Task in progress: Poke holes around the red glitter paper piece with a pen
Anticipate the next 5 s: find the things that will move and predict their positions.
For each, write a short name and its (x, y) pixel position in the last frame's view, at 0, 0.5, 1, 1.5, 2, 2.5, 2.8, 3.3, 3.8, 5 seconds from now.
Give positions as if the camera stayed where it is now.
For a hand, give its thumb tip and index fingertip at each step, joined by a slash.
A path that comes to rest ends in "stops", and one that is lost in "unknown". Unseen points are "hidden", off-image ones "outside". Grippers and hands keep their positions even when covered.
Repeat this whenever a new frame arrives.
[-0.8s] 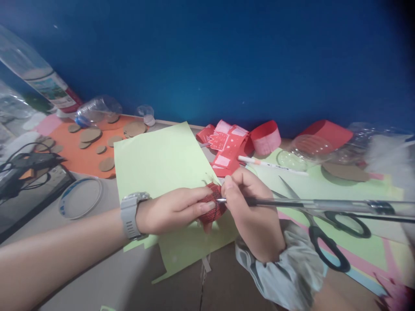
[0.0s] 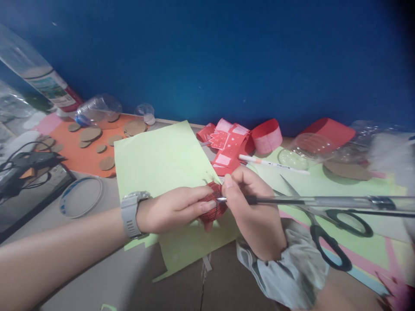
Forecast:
black gel pen with clear barrel: (314, 201) (314, 200) (313, 199) (315, 198) (321, 194) (322, 195) (321, 197) (319, 197) (316, 194) (317, 184)

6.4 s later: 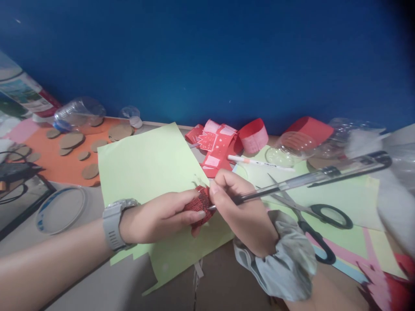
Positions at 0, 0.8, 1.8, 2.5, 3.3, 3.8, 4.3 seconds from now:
black gel pen with clear barrel: (295, 182) (296, 180) (292, 178) (301, 194) (297, 194) (305, 210) (297, 199)
left hand: (206, 211)/(199, 222) (205, 211)/(199, 225) (205, 211)/(200, 225) (199, 227)/(194, 222) (196, 229)/(195, 224) (199, 219)/(196, 214) (198, 220)/(195, 214)

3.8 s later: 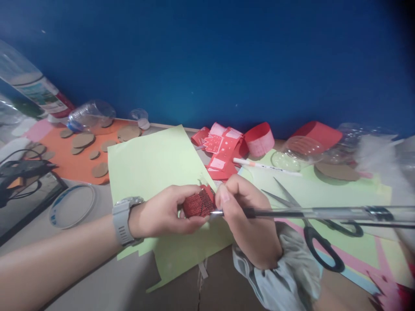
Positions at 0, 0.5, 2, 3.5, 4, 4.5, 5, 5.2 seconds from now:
black gel pen with clear barrel: (313, 213) (305, 202) (301, 197) (298, 199) stops
right hand: (220, 188)/(233, 210) (215, 188)/(228, 205) stops

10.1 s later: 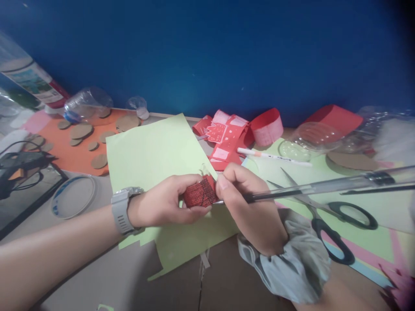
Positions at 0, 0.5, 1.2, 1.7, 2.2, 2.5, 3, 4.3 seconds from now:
black gel pen with clear barrel: (315, 187) (317, 199) (313, 199) (313, 193) (309, 191) (309, 190) (315, 188) (315, 188)
left hand: (207, 213)/(202, 204) (206, 214)/(202, 207) (208, 207)/(197, 216) (207, 208)/(196, 215) (207, 208)/(196, 214) (208, 207)/(197, 214) (208, 207)/(195, 215) (208, 207)/(197, 212)

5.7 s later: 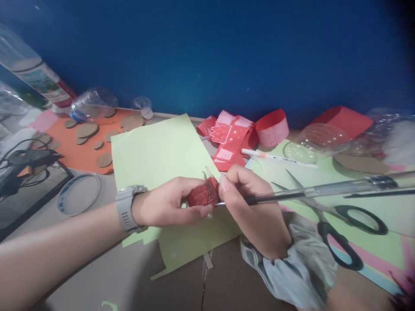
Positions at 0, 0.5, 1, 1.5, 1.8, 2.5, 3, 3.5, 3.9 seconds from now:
black gel pen with clear barrel: (316, 190) (316, 189) (320, 189) (321, 185) (320, 186) (326, 187) (319, 183) stops

